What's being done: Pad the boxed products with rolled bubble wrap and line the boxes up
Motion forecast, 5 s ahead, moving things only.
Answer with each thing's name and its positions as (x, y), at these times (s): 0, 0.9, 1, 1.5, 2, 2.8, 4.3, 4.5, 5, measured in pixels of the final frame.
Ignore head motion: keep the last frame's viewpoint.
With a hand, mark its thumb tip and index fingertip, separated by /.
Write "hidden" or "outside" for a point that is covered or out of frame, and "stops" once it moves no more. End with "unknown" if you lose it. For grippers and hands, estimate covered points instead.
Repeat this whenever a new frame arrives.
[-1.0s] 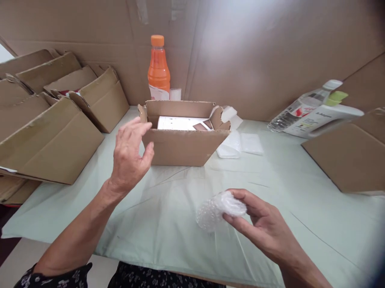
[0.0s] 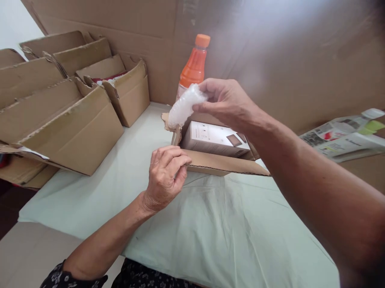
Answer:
cardboard box with white product carton: (214, 150) (214, 151) (214, 151) (212, 155) (217, 151) (253, 163) outside outside outside
small bubble wrap roll: (185, 106) (186, 120) (186, 122) (189, 128) (186, 130) (220, 132) hidden hidden hidden
left hand: (181, 161)/(192, 161) (181, 161)/(190, 162) (181, 161)/(190, 161) (180, 160)/(188, 160) (179, 161)/(187, 154) (210, 173)/(206, 145) (230, 248)/(222, 232) (227, 248)/(222, 233) (219, 247)/(222, 238)

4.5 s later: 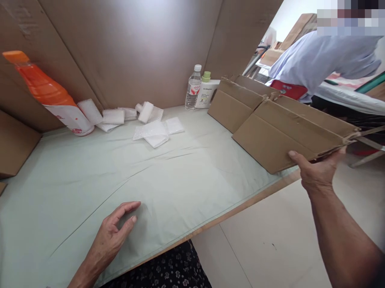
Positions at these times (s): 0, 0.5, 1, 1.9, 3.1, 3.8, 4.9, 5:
cardboard box with white product carton: (289, 134) (216, 138) stops
cardboard box with purple and white packs: outside outside outside outside outside outside (44, 175) (43, 171)
long bubble wrap strip: (158, 128) (158, 128) (158, 128) (158, 128) (158, 128) (158, 128) (154, 118) (152, 130)
left hand: (136, 213)/(139, 204) (130, 218)/(138, 208) (123, 228)/(130, 215) (28, 249)/(43, 238) (55, 174)/(63, 166) outside (22, 204)/(33, 188) outside
right hand: (282, 149)/(322, 133) (233, 179)/(234, 170) (145, 145)/(147, 136) (141, 152)/(144, 143) (146, 146)/(147, 141) (149, 144)/(148, 141) (166, 119)/(167, 113) (168, 122)/(170, 113)

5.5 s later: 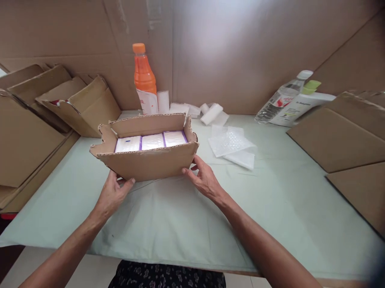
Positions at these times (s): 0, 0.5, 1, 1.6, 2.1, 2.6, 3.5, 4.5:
cardboard box with purple and white packs: (150, 152) (160, 128) (159, 126) (158, 126) (156, 129) (160, 128) stops
long bubble wrap strip: (229, 142) (223, 140) (208, 101) (203, 115) stops
short bubble wrap sheet: (242, 159) (242, 159) (242, 159) (229, 136) (230, 146) (190, 204) (188, 199) (186, 194)
left hand: (136, 178)/(128, 166) (147, 152)/(139, 145) (147, 154)/(140, 147) (147, 155)/(140, 149) (142, 154)/(133, 143) unknown
right hand: (183, 168)/(183, 153) (217, 144)/(224, 128) (215, 103)/(218, 99) (235, 137)/(238, 139) (250, 138)/(244, 145) (196, 188)/(188, 192) (237, 200)/(231, 190) (216, 196)/(216, 190)

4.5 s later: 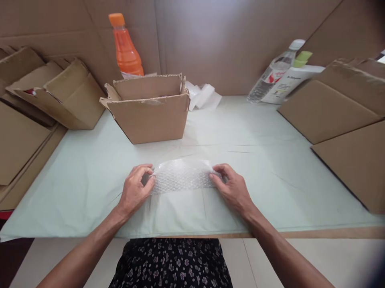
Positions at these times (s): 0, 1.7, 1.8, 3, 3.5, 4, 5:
cardboard box with purple and white packs: (149, 112) (149, 112) (149, 112) (282, 136) (340, 110) (342, 109) (275, 104)
short bubble wrap sheet: (182, 175) (149, 89) (148, 89) (148, 89) hidden hidden hidden
left hand: (152, 176)/(152, 174) (117, 78)/(118, 87) (110, 78)/(116, 85) (226, 133)/(221, 128) (254, 146)/(254, 135) (297, 146)/(284, 115) (200, 192)/(202, 182)
right hand: (211, 174)/(211, 169) (172, 73)/(180, 93) (181, 68)/(183, 89) (289, 164)/(336, 140) (308, 149)/(334, 139) (293, 152)/(313, 142) unknown

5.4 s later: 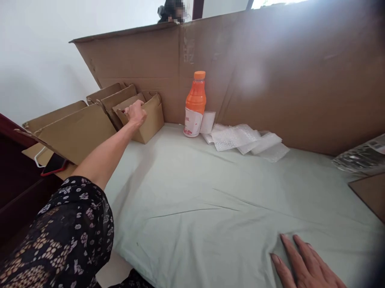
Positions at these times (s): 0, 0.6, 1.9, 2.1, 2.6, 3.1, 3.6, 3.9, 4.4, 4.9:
long bubble wrap strip: (235, 138) (235, 138) (318, 132) (347, 130) (310, 239) (310, 239) (283, 224) (281, 249) (270, 258) (271, 249)
cardboard box with snack bags: (155, 133) (185, 176) (210, 164) (211, 163) (212, 165) (217, 160) (219, 157) (226, 162) stops

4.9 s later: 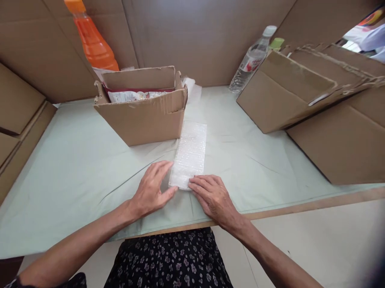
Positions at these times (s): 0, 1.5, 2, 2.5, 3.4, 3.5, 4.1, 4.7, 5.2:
long bubble wrap strip: (189, 156) (171, 171) (155, 180) (163, 188) (162, 108) (143, 137) (185, 148) stops
cardboard box with snack bags: (144, 108) (144, 108) (144, 108) (144, 108) (149, 147) (148, 147) (145, 138) (203, 147) (187, 154)
left hand: (175, 184)/(177, 164) (163, 179)/(167, 169) (146, 174)/(148, 160) (152, 189)/(158, 165) (109, 179)/(124, 177) (110, 179)/(123, 175) (104, 173)/(74, 148) (155, 165)/(153, 145) (154, 172)/(153, 169)
right hand: (196, 189)/(187, 187) (185, 186)/(179, 179) (174, 187)/(164, 185) (173, 190)/(167, 181) (172, 105)/(176, 99) (148, 133)/(152, 133) unknown

